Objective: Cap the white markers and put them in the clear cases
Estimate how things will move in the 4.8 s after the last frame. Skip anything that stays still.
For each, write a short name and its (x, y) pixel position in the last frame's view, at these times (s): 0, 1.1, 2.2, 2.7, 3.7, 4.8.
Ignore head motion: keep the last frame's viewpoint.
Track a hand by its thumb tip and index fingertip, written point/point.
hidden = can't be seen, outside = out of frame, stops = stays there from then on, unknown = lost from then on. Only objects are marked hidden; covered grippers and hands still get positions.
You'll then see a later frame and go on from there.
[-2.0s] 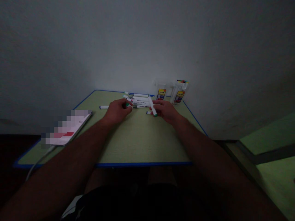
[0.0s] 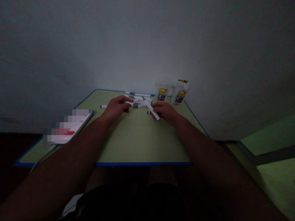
white marker with green ends: (152, 110) (149, 116) (147, 112) (146, 111) (146, 112) (141, 105)
white cap with green tip: (130, 103) (133, 107) (135, 107) (134, 107) (134, 108) (127, 105)
left hand: (132, 106)/(132, 102) (136, 110)/(136, 106) (138, 111)/(138, 107) (139, 108)/(137, 106) (139, 112)/(138, 107) (134, 108)/(133, 104)
right hand: (152, 111)/(149, 107) (151, 118)/(146, 116) (150, 115)/(147, 112) (149, 114)/(148, 111) (149, 114)/(148, 112) (149, 108)/(151, 104)

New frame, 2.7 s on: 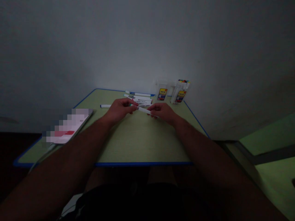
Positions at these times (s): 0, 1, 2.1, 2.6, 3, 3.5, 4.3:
white marker with green ends: (146, 111) (146, 111) (141, 105) (142, 107) (142, 107) (142, 107) (141, 104)
white cap with green tip: (134, 106) (134, 108) (127, 105) (131, 107) (130, 107) (130, 107) (127, 104)
right hand: (149, 114)/(148, 111) (149, 113)/(148, 112) (149, 108)/(151, 103) (151, 109)/(150, 106) (150, 109)/(149, 107) (151, 109)/(150, 107) (153, 107)/(152, 104)

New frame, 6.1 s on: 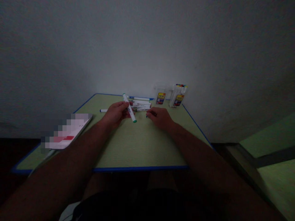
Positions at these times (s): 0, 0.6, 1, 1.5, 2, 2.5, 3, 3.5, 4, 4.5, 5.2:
white marker with green ends: (130, 109) (132, 110) (141, 113) (145, 108) (175, 88) (194, 83) (191, 82) (184, 84) (177, 93) (176, 94) hidden
white cap with green tip: (125, 98) (140, 100) hidden hidden hidden hidden hidden hidden hidden hidden hidden
left hand: (129, 103)/(133, 104) (136, 108)/(137, 107) (139, 117)/(141, 112) (136, 112)/(137, 110) (136, 117)/(138, 117) (136, 118)/(138, 118) (137, 118)/(138, 119) (137, 118)/(138, 119) (137, 118)/(138, 119) (137, 118)/(138, 119) (136, 119)/(135, 121)
right hand: (147, 114)/(146, 114) (147, 113)/(146, 113) (147, 110)/(148, 108) (157, 102)/(158, 102) (191, 87)/(193, 88) (212, 81)/(213, 80) (206, 75)/(207, 74) (190, 76)/(191, 75) (180, 86)/(181, 86) (181, 85)/(181, 85) (155, 105)/(157, 110)

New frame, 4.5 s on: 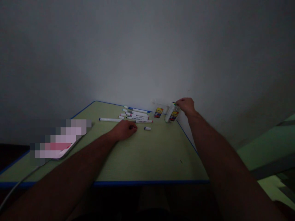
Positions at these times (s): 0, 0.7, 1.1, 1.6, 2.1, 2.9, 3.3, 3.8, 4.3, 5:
white marker with dark blue ends: (112, 120) (112, 120) (112, 120) (112, 120) (118, 120) (130, 127) (140, 125) (150, 118) (153, 125) (152, 126)
white cap with dark blue tip: (147, 128) (147, 128) (147, 128) (147, 128) (147, 128) (143, 129) (143, 129) (142, 130) (135, 130) (134, 122)
left hand: (136, 129)/(136, 130) (135, 131)/(134, 132) (136, 127)/(133, 129) (112, 108)/(112, 109) (111, 121)/(113, 120) (130, 126)/(128, 128) (139, 124)/(138, 125) (138, 129)/(140, 127) (133, 129)/(137, 131) (135, 125)/(135, 124)
right hand: (177, 103)/(177, 103) (153, 119)/(154, 123) (153, 119)/(153, 122) (154, 120)/(153, 122) (153, 127)/(150, 126) (145, 131)/(144, 129) (141, 132)/(145, 127) (150, 126)/(149, 121) (148, 125)/(150, 128) (147, 124)/(148, 127)

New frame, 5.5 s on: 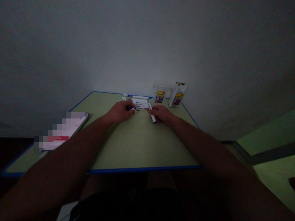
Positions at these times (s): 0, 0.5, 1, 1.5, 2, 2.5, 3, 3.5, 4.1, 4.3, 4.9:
white marker with dark blue ends: (152, 112) (152, 113) (152, 112) (152, 113) (152, 113) (151, 116) (151, 118) (149, 116) (146, 116) (146, 116) (146, 114)
right hand: (146, 111)/(149, 113) (147, 111)/(149, 113) (147, 111)/(148, 113) (146, 111)/(148, 113) (148, 112)/(145, 113) (147, 118)/(146, 119) (147, 120)/(147, 121) (149, 119)/(146, 117) (148, 120)/(149, 115) stops

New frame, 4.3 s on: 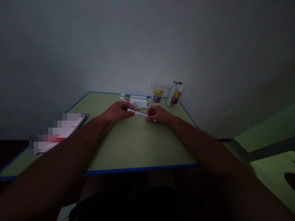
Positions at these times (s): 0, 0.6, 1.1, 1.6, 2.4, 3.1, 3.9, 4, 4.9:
white marker with dark blue ends: (144, 115) (144, 113) (140, 112) (140, 112) (140, 108) stops
white cap with dark blue tip: (131, 110) (133, 108) (127, 107) (128, 109) (128, 103) (128, 102) (128, 104) (128, 105) (128, 109)
left hand: (135, 114)/(134, 111) (138, 112)/(137, 109) (132, 111)/(132, 107) (131, 112)/(131, 109) (134, 108)/(131, 102) (134, 108)/(131, 101) unknown
right hand: (145, 121)/(149, 116) (145, 119)/(148, 115) (149, 112)/(147, 112) (151, 113)/(144, 109) (147, 115)/(148, 112) (147, 114)/(149, 112) (148, 113)/(149, 112) (148, 112)/(149, 111) (147, 110)/(147, 105)

